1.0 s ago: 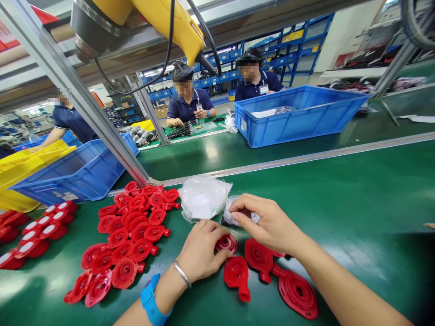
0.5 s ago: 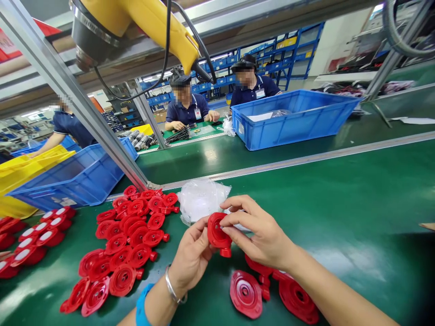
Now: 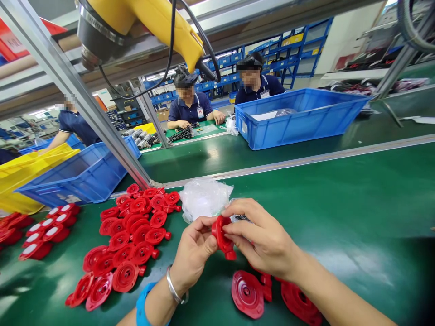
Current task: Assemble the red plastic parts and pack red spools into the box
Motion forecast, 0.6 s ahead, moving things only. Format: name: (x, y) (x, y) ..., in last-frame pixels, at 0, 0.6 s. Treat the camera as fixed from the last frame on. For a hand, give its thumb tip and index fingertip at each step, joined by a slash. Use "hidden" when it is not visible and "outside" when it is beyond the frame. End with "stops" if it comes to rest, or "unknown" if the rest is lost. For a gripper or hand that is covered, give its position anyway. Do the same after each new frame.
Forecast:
left hand: (218, 238)/(221, 225) (220, 241)/(224, 234)
right hand: (233, 231)/(224, 233) (228, 239)/(227, 228)

